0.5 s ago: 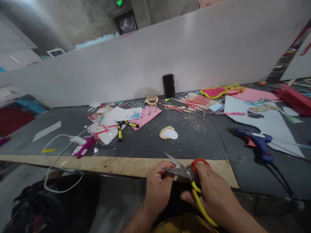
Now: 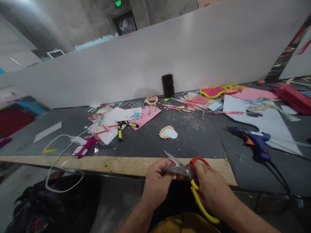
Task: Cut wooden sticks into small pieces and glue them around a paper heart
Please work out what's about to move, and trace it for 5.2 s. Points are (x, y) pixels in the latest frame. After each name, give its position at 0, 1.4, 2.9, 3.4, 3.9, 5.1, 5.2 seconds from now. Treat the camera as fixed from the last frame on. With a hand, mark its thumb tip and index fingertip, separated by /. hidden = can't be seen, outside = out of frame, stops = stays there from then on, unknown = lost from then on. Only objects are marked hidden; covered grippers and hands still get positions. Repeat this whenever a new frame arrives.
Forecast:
scissors with red and yellow handles: (190, 173) (188, 171) (192, 168) (194, 170) (194, 168) stops
small wooden stick: (168, 170) (169, 169) (174, 166) (177, 167) (177, 163) (179, 163) (179, 165)
left hand: (176, 169)/(179, 175) (179, 167)/(179, 171) (183, 163)/(179, 165) (187, 164)/(182, 167) (181, 161)/(183, 164) (186, 162)/(185, 166) (187, 163)/(184, 166)
right hand: (198, 182)/(192, 174) (182, 177)/(184, 166) (183, 179)/(186, 162) (191, 173)/(192, 169) (188, 177)/(191, 164) (185, 187)/(190, 161) (185, 191)/(190, 162)

